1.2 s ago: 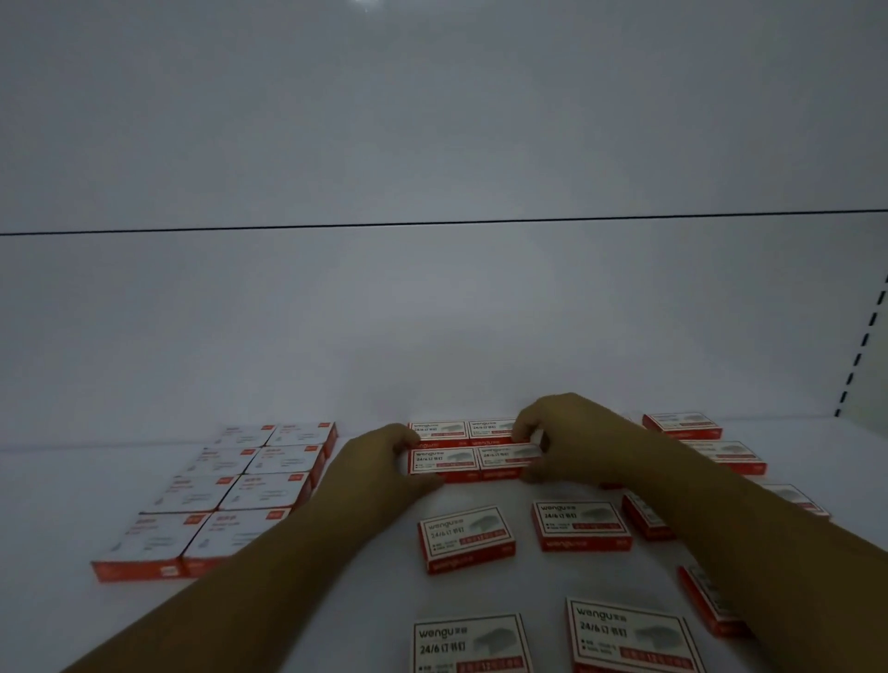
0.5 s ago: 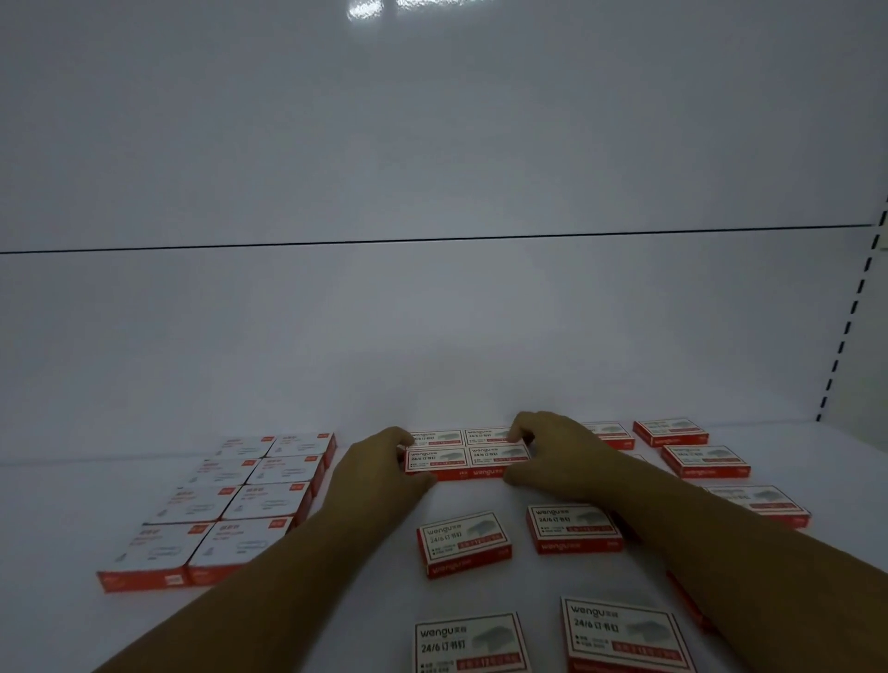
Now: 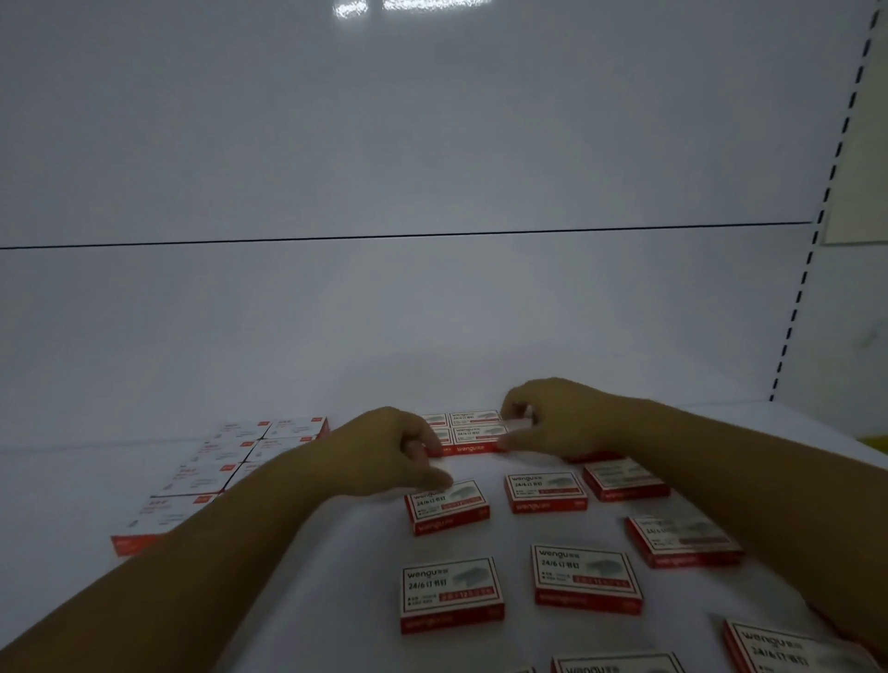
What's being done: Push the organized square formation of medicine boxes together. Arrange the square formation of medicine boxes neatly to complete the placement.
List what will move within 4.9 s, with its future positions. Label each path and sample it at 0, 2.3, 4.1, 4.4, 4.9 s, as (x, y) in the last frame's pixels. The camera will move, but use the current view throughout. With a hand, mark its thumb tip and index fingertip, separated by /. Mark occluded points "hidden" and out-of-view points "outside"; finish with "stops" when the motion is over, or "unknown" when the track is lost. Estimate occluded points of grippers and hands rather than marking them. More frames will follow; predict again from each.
red and white staple box: (798, 651) (798, 651) (645, 521) (453, 398) (421, 411)
red and white staple box: hidden hidden (789, 538) (525, 407) (478, 409)
left hand: (456, 479)/(448, 452) outside/(552, 635) (640, 555)/(643, 496) (457, 410)/(444, 391) (416, 420)/(406, 413)

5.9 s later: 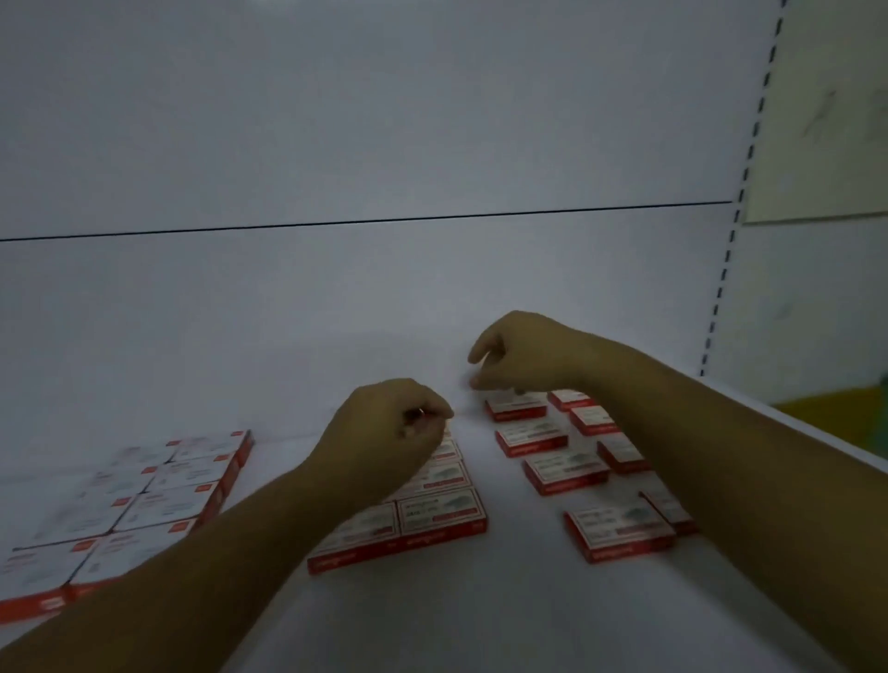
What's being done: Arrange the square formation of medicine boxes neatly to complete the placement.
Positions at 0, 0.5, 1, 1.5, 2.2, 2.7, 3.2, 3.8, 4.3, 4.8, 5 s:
red and white staple box: (619, 529) (626, 528) (416, 448) (363, 437) stops
red and white staple box: (670, 509) (709, 511) (500, 420) (431, 426) (424, 422) stops
red and white staple box: (565, 470) (565, 470) (565, 470) (565, 470) (565, 470) (574, 471) (419, 427) (362, 459) stops
red and white staple box: (623, 452) (623, 452) (623, 452) (623, 452) (638, 453) (648, 453) (504, 418) (432, 447) stops
left hand: (444, 409)/(457, 407) (631, 550)/(601, 483) (414, 466)/(403, 429) (356, 449)/(347, 430) (363, 432)/(362, 416) (575, 483)/(556, 437) (411, 443)/(399, 406) (355, 471)/(345, 458) (350, 425)/(333, 409) (538, 444)/(523, 404) (540, 444)/(528, 413)
right hand: (466, 380)/(466, 359) (715, 525)/(685, 490) (520, 433)/(513, 394) (442, 433)/(441, 408) (466, 399)/(460, 390) (663, 465)/(643, 444) (525, 429)/(518, 397) (440, 450)/(435, 420) (463, 409)/(461, 394) (630, 441)/(613, 417) (616, 438)/(607, 413)

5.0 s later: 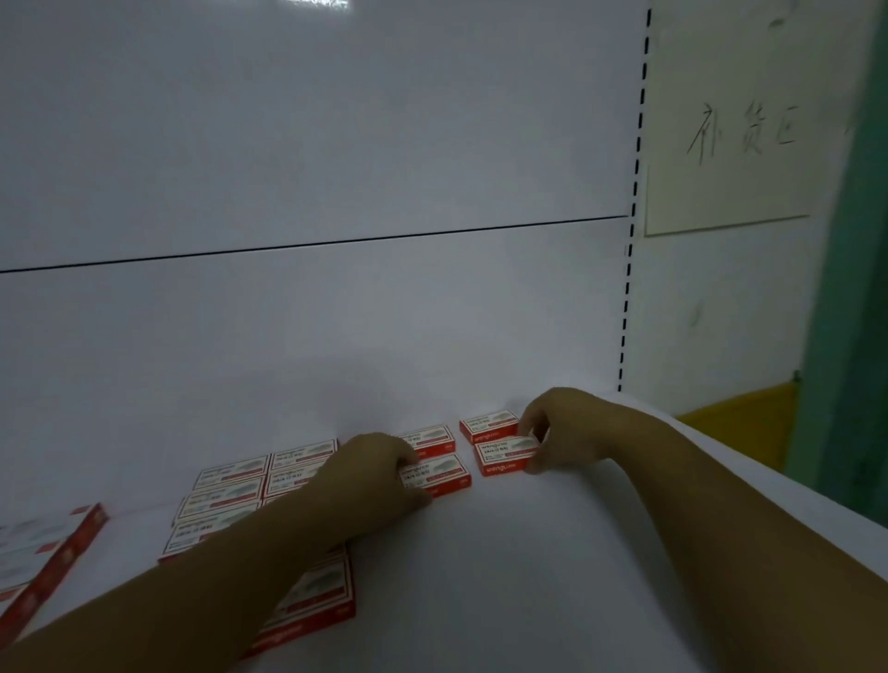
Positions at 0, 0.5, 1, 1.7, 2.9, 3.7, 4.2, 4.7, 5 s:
red and white staple box: (436, 475) (261, 498) (211, 568) (214, 558) stops
red and white staple box: (508, 454) (368, 462) (298, 542) hidden (294, 534) stops
red and white staple box: (429, 440) (429, 440) (429, 440) (421, 445) (184, 621) (189, 613) stops
red and white staple box: (488, 425) (488, 425) (488, 425) (489, 427) (309, 568) (293, 579) stops
left hand: (434, 486)/(426, 450) (255, 528)/(251, 476) (196, 593)/(187, 559) (404, 477)/(404, 430) (145, 672)/(174, 613) unknown
right hand: (519, 469)/(513, 440) (382, 487)/(383, 446) (310, 565)/(324, 522) (511, 431)/(510, 408) (329, 580)/(324, 533) (272, 635)/(318, 490) (250, 531)/(285, 433) (274, 481)/(273, 490) (276, 483)/(268, 485)

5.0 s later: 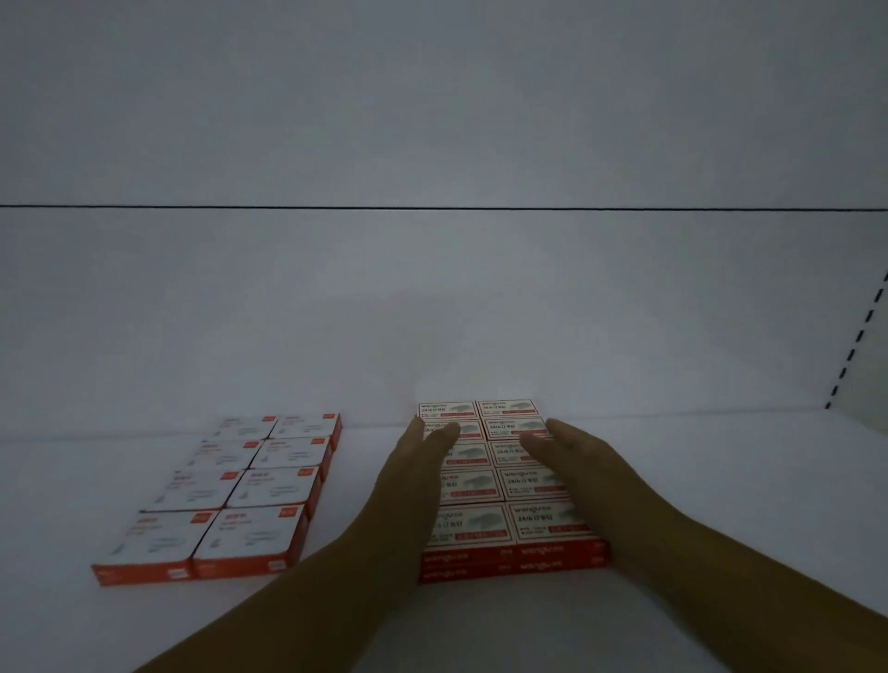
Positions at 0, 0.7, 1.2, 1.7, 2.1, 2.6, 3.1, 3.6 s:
block of white and orange boxes: (233, 488) (233, 488) (233, 488) (233, 488) (233, 488) (236, 490) (264, 489) (244, 490)
right hand: (520, 431)/(509, 432) (511, 411)/(502, 423) (517, 394)/(537, 383) (524, 568)/(511, 432) (512, 520)/(526, 403) (249, 443)/(300, 413) (271, 437)/(276, 431) (198, 568)/(279, 429)

